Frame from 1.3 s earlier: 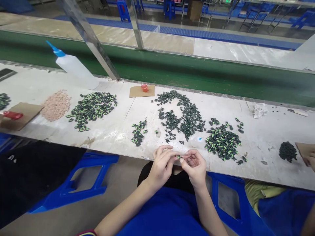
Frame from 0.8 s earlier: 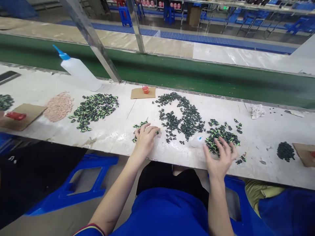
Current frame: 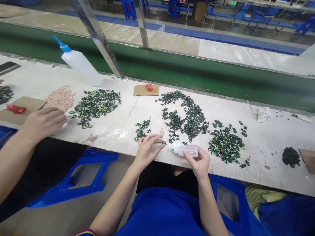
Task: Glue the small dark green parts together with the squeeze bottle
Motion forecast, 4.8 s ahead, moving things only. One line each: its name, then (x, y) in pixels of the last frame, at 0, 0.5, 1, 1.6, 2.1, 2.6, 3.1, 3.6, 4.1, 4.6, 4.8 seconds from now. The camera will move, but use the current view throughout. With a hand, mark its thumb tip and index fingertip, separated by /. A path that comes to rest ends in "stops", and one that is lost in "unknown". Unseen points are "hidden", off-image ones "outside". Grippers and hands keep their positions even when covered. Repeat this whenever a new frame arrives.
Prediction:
small squeeze bottle with blue tip: (186, 151) (180, 146) (180, 145) (180, 146) (189, 144) (205, 143) stops
small dark and lime green part: (164, 144) (165, 144) (165, 144) (165, 143) (165, 144) (165, 143) (165, 145) (164, 144) (173, 148) (175, 151) (176, 153)
small dark green part: hidden hidden hidden hidden hidden hidden hidden (183, 145) (178, 148) (177, 150) hidden
left hand: (162, 145)/(163, 136) (163, 145)/(162, 139) (163, 144)/(162, 139) (162, 144)/(162, 139) (162, 144)/(163, 139) (163, 145)/(163, 141) (162, 145)/(163, 145) (160, 144)/(163, 144) (170, 149)/(173, 146) (173, 153)/(176, 151) (173, 153)/(177, 152)
right hand: (183, 151)/(184, 150) (179, 145)/(179, 148) (179, 145)/(179, 150) (179, 145)/(179, 151) (188, 144)/(188, 147) (198, 143)/(212, 141) (189, 148)/(183, 139) (187, 146)/(183, 146) (180, 148)/(179, 149) (179, 153)/(178, 155) (178, 153)/(179, 148)

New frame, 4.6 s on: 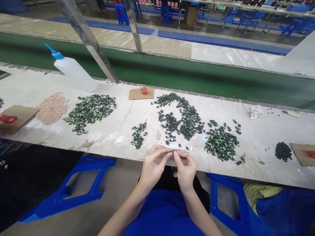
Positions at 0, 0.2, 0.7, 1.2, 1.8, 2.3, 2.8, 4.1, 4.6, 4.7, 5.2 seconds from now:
small squeeze bottle with blue tip: (201, 140) (201, 140) (201, 140) (201, 140) (201, 140) (201, 140) (201, 140) (201, 140) (196, 146) (191, 148) (185, 149)
small dark and lime green part: (172, 151) (172, 154) (176, 155) (178, 157) (177, 159) (180, 160) (180, 160) hidden hidden hidden hidden
left hand: (170, 153)/(173, 151) (169, 153)/(173, 153) (170, 153)/(176, 155) (172, 153)/(179, 156) (171, 154)/(177, 157) (174, 156)/(180, 159) (174, 158)/(179, 158) (145, 133)/(148, 134) (163, 148)/(165, 147) (163, 149)/(165, 147) (163, 148)/(163, 146)
right hand: (175, 153)/(175, 155) (175, 154)/(175, 148) (176, 157)/(177, 153) (178, 158)/(180, 151) (176, 159)/(182, 152) (178, 162)/(183, 155) (180, 162)/(184, 153) (215, 148)/(226, 143) (190, 149)/(196, 145) (187, 153)/(191, 148) (183, 151)/(184, 147)

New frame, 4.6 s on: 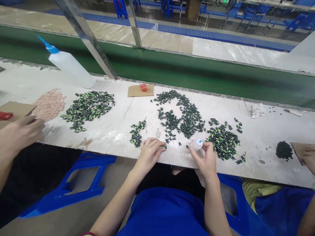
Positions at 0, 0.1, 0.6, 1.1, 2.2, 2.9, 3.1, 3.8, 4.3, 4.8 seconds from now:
small squeeze bottle with blue tip: (196, 145) (191, 148) (184, 148) (181, 149) (181, 149) (181, 149) (184, 149) (198, 141) stops
small dark and lime green part: (165, 147) (164, 148) (165, 148) (165, 148) (165, 147) (165, 148) (165, 147) (165, 148) (165, 148) (171, 152)
small dark green part: (188, 147) (188, 147) (188, 147) (188, 147) (188, 147) (188, 147) (188, 147) (188, 147) (187, 147) (173, 152)
left hand: (163, 147)/(165, 146) (163, 148)/(165, 145) (163, 147)/(163, 145) (163, 147)/(163, 145) (163, 147)/(164, 145) (163, 147)/(164, 146) (163, 147)/(163, 146) (164, 148)/(167, 145) (162, 148)/(166, 148) (167, 152)/(171, 152)
right hand: (191, 148)/(197, 144) (187, 153)/(192, 147) (183, 150)/(184, 146) (182, 148)/(181, 150) (182, 148)/(180, 152) (182, 148)/(181, 153) (186, 147)/(184, 151) (192, 145)/(206, 139) (188, 148)/(187, 147) (173, 154)/(172, 153)

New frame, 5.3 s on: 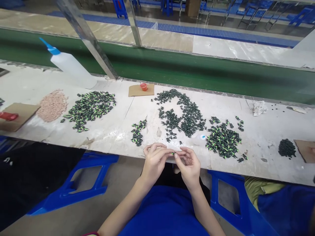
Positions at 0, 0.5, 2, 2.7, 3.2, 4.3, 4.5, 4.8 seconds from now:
small squeeze bottle with blue tip: (199, 139) (199, 139) (198, 140) (189, 147) (184, 146) (180, 145) stops
left hand: (168, 151)/(173, 153) (168, 151)/(174, 153) (148, 122)/(150, 124) (162, 146)/(165, 145) (160, 144)/(162, 142) (162, 144)/(162, 144) stops
right hand: (175, 155)/(179, 149) (176, 155)/(182, 146) (193, 142)/(200, 140) (189, 145)/(188, 146) (183, 144)/(183, 148) (181, 143)/(181, 148) stops

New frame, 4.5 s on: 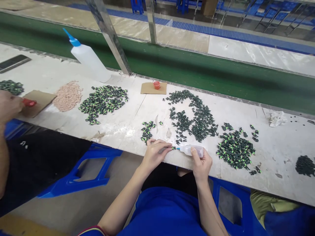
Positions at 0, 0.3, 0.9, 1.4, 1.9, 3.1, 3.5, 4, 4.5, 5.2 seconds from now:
small squeeze bottle with blue tip: (191, 151) (191, 151) (218, 150) (217, 147) stops
small dark and lime green part: (174, 148) (173, 148) (174, 149) (174, 149) (175, 150) (179, 156) (184, 158) (191, 158) (194, 160) (195, 163)
left hand: (172, 147)/(172, 147) (172, 148)/(172, 148) (172, 148)/(171, 148) (173, 149)/(174, 149) (173, 149)/(175, 150) (175, 153)/(179, 155) (177, 154)/(184, 156) (182, 153)/(190, 157) (185, 157)/(193, 160) (188, 160)/(194, 161)
right hand: (192, 148)/(192, 153) (193, 147)/(193, 155) (214, 154)/(221, 154) (213, 153)/(231, 152) (193, 148)/(188, 147) (182, 157)/(181, 156) (185, 160)/(184, 156) (189, 159)/(191, 151) (192, 161)/(194, 151) (195, 166)/(197, 153)

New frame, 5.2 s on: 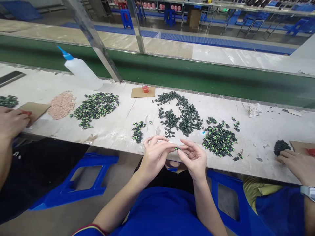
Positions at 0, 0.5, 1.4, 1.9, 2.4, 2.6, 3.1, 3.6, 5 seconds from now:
small squeeze bottle with blue tip: (198, 136) (198, 136) (198, 136) (193, 142) (181, 142) (179, 142) (180, 142) (180, 142) (199, 136)
small dark and lime green part: (151, 122) (151, 122) (162, 134) (163, 143) stops
left hand: (171, 146)/(177, 147) (174, 150)/(180, 150) (160, 134)/(163, 134) (164, 146)/(165, 142) (163, 144)/(162, 141) stops
right hand: (177, 151)/(180, 141) (181, 152)/(183, 147) (194, 139)/(200, 137) (192, 143)/(191, 140) (180, 141)/(179, 145) (179, 140)/(178, 145) (179, 141)/(179, 145) (179, 141)/(178, 146) (175, 142)/(171, 139)

